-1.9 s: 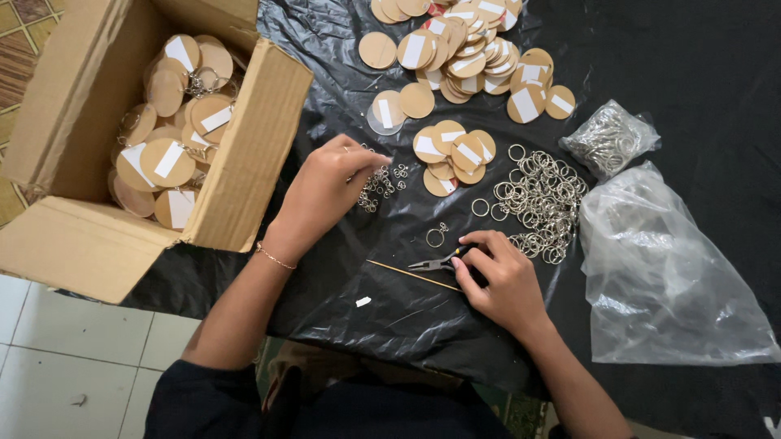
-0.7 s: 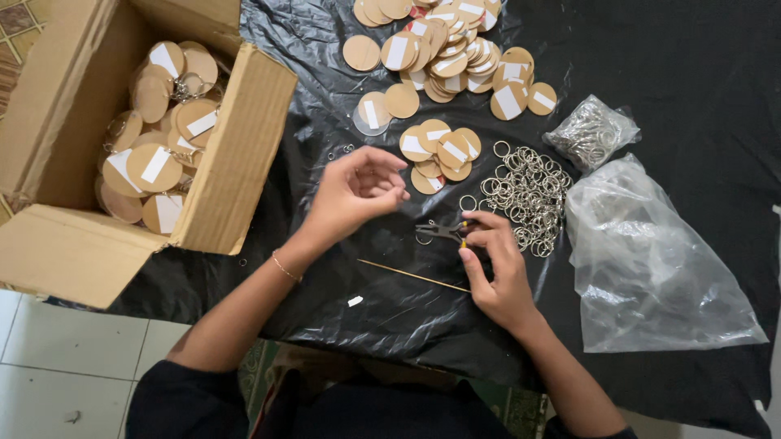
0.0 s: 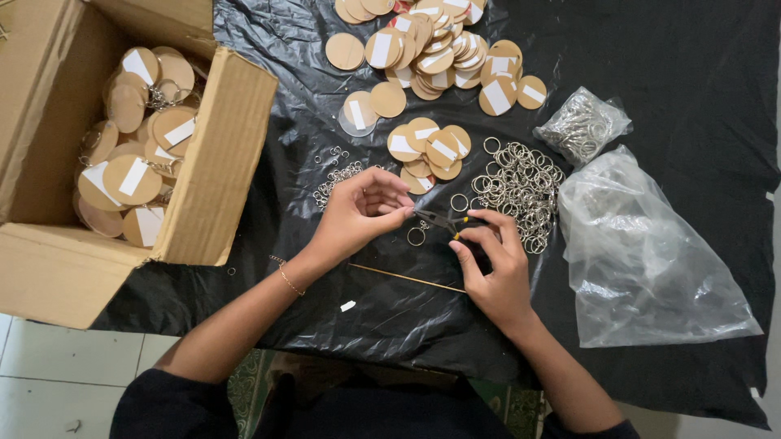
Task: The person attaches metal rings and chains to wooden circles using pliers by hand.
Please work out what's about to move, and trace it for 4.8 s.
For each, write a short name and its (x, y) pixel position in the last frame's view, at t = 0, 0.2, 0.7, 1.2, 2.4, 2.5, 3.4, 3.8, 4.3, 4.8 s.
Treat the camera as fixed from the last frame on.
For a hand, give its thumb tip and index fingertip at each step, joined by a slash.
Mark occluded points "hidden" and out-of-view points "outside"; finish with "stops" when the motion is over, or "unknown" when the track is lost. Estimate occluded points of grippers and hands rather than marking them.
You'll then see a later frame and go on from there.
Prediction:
small black pliers with yellow trim: (451, 224) (452, 225) (475, 224) (479, 215) (475, 227) (474, 228) (470, 240) (468, 244) (460, 232) (461, 229)
wooden disc with white label: (442, 149) (442, 149) (443, 151) (434, 170) (425, 203) (425, 205) (428, 214) (430, 223) (405, 186) (409, 190)
small metal jump ring: (414, 211) (416, 211) (442, 204) (447, 196) (446, 217) (445, 219) (444, 231) (445, 236) (474, 286) (474, 286)
left hand: (413, 214)/(408, 187) (411, 207)/(409, 188) (446, 165)/(432, 140) (428, 181)/(421, 163) (425, 204)/(435, 187) (425, 203)/(435, 186) (428, 215)/(442, 198) (431, 224)/(447, 205) (408, 187)/(404, 166) (414, 191)/(410, 171)
right hand: (453, 240)/(461, 235) (455, 238)/(462, 237) (478, 237)/(481, 235) (483, 229)/(484, 228) (494, 231)/(487, 253) (493, 232)/(486, 257) (486, 235)/(486, 261) (483, 238)/(483, 262) (466, 245)/(472, 242) (466, 268)/(469, 265)

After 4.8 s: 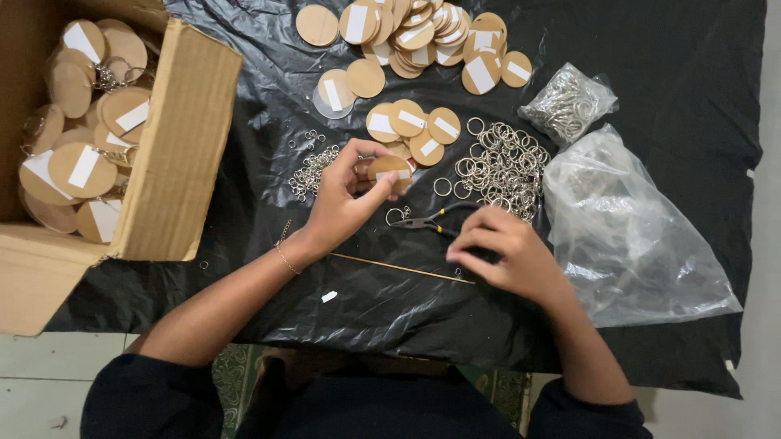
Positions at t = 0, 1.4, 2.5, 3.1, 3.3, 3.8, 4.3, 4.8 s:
wooden disc with white label: (389, 174) hidden (427, 241) (436, 239) (437, 241) (439, 243) (435, 241) (439, 232)
small metal jump ring: (458, 271) (442, 233) (446, 239) stops
left hand: (395, 176)/(390, 154) (429, 236)/(443, 230) (429, 250)/(438, 250) (433, 254)/(437, 251) (433, 254)/(437, 253) (436, 252)/(439, 251) (431, 250)/(441, 251) (436, 244)/(439, 235)
right hand: (450, 255)/(453, 251) (454, 236)/(447, 229) (449, 237)/(447, 228) (450, 238)/(447, 230) (451, 236)/(448, 230) (453, 232)/(462, 230) (452, 243)/(453, 231) (452, 237)/(455, 237)

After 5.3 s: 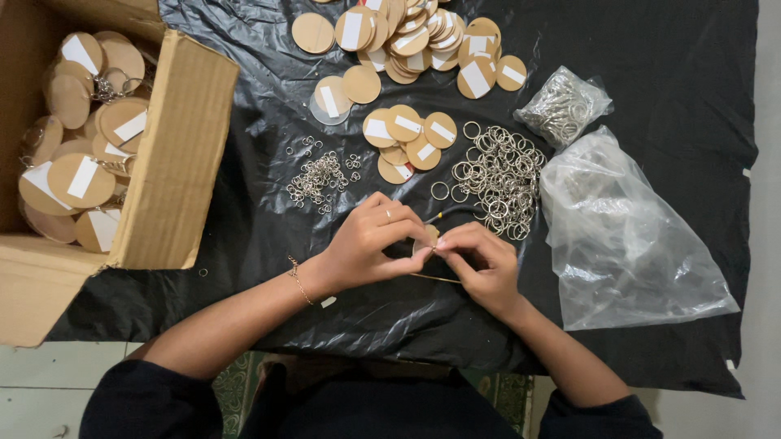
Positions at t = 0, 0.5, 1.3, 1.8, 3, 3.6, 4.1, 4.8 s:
wooden disc with white label: (426, 240) (409, 224) (413, 221) (414, 220) (422, 221) (425, 227) (432, 238) (428, 236)
small metal jump ring: (434, 248) (420, 232) hidden hidden (428, 229) (430, 235) (437, 246) (434, 241)
metal key ring with short chain: hidden (466, 176) (475, 180) (470, 183) (502, 194) (457, 237) (456, 252) (457, 249)
left hand: (435, 247)/(429, 245) (422, 234)/(414, 232) (424, 230)/(417, 227) (426, 230)/(417, 227) (425, 230)/(417, 228) (428, 238)/(421, 233) (434, 244)/(429, 241) (431, 240)/(426, 238)
right hand: (436, 249)/(439, 247) (479, 197)/(473, 186) (479, 195)/(480, 180) (479, 201)/(472, 184) (527, 183)/(536, 192) (462, 237)/(472, 234) (453, 254)/(464, 247) (455, 249)/(466, 242)

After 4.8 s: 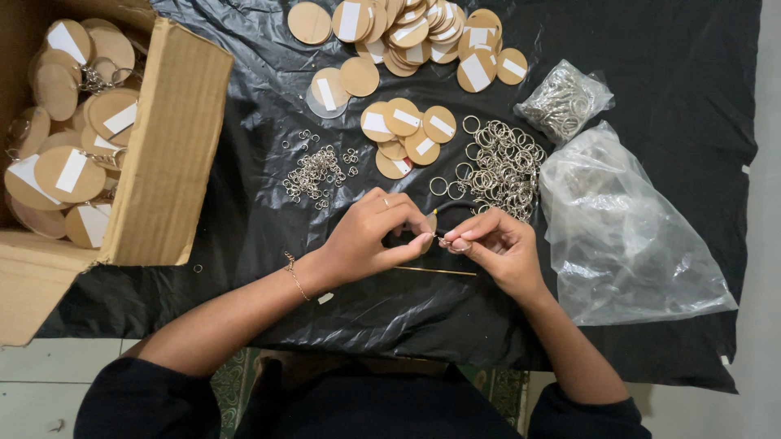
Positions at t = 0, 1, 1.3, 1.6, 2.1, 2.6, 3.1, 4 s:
small black pliers with yellow trim: (439, 217) (439, 217) (439, 217) (439, 217) (439, 217) (439, 217) (434, 225) (465, 212)
wooden disc with white label: (428, 232) (429, 236) (428, 236) (428, 235) (428, 235) (425, 232) (405, 183) (413, 208)
small metal jump ring: (434, 237) (436, 238) (436, 237) (435, 237) (437, 239) (435, 231) (430, 224) (422, 210)
left hand: (431, 236)/(426, 234) (435, 241)/(429, 236) (433, 241)/(428, 236) (434, 241)/(426, 236) (435, 242)/(429, 237) (431, 236)/(425, 231) (404, 186)/(404, 184) (418, 207)/(413, 205)
right hand: (455, 245)/(466, 238) (456, 243)/(465, 238) (458, 240)/(466, 235) (456, 243)/(467, 238) (457, 243)/(466, 238) (457, 233)/(466, 226) (439, 236)/(443, 227) (461, 226)/(472, 222)

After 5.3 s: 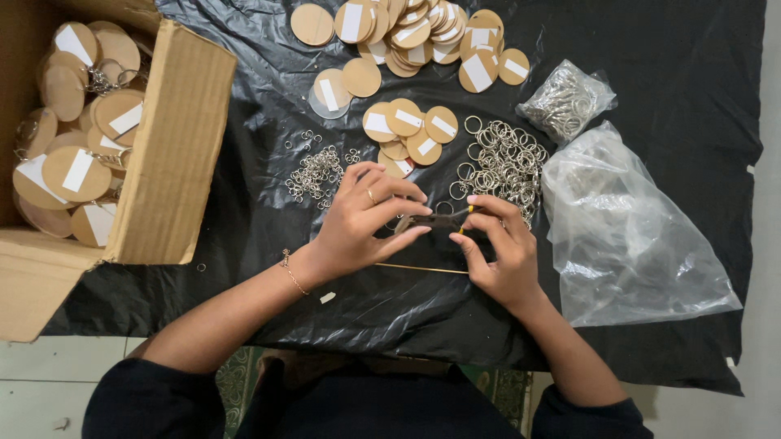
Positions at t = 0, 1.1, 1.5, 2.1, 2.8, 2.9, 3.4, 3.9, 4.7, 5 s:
small black pliers with yellow trim: (456, 221) (469, 215) (474, 221) (441, 228) (426, 250) (426, 253) stops
wooden disc with white label: (406, 223) (417, 201) (408, 187) (66, 151) (63, 181) stops
metal key ring with short chain: hidden (441, 212) (418, 198) (283, 181) (94, 157) stops
metal key ring with short chain: (392, 222) (392, 222) (392, 222) (392, 222) (392, 222) (392, 222) (392, 222) (396, 231) (433, 237) (436, 239)
left hand: (426, 226)/(427, 212) (416, 213)/(420, 201) (409, 198)/(413, 189) (22, 146)/(19, 137) (305, 192)/(308, 170) (358, 202)/(364, 197) (400, 208)/(400, 210) (408, 218)/(400, 213) (438, 239)/(427, 232) (436, 239)/(427, 234)
right hand: (454, 228)/(467, 227) (465, 222)/(479, 221) (469, 229)/(481, 228) (450, 241)/(457, 239) (433, 258)/(443, 255) (431, 263)/(441, 258) (426, 264)/(439, 263) (427, 256)/(436, 258) (431, 254)/(446, 236) (433, 245)/(440, 241)

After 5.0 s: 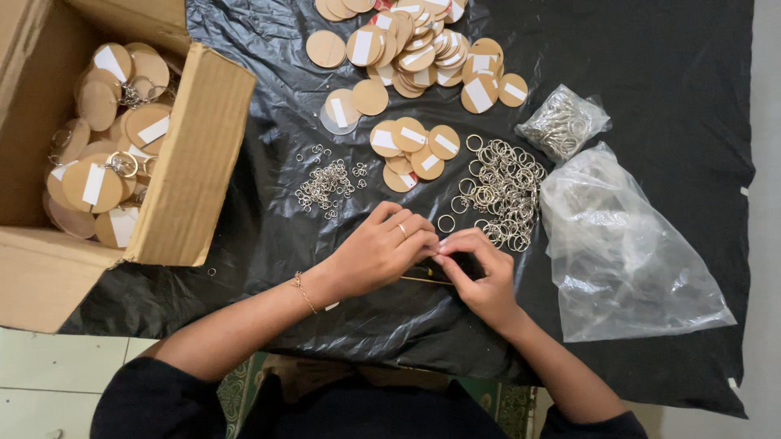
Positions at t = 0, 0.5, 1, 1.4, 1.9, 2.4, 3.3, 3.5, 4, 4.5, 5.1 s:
small metal jump ring: hidden hidden hidden (378, 175) (433, 249) (432, 249) (430, 250) (430, 249) (430, 250) (429, 252) (445, 247)
left hand: (437, 247)/(428, 243) (409, 224)/(418, 216) (357, 166)/(352, 167) (377, 178)/(372, 175) (429, 257)/(432, 243) (430, 256)/(429, 250) (426, 247)/(418, 249) (425, 247)/(417, 248) (427, 248)/(417, 249) (428, 252)/(419, 252) (410, 170)/(433, 138)
right hand: (435, 254)/(441, 251) (439, 248)/(442, 246) (438, 247)/(440, 249) (442, 248)/(444, 248) (435, 251)/(435, 251) (437, 251)/(437, 249) (435, 249)/(439, 253) (437, 250)/(439, 252) (436, 251)/(437, 251) (433, 253)/(434, 251) (454, 254)/(461, 253)

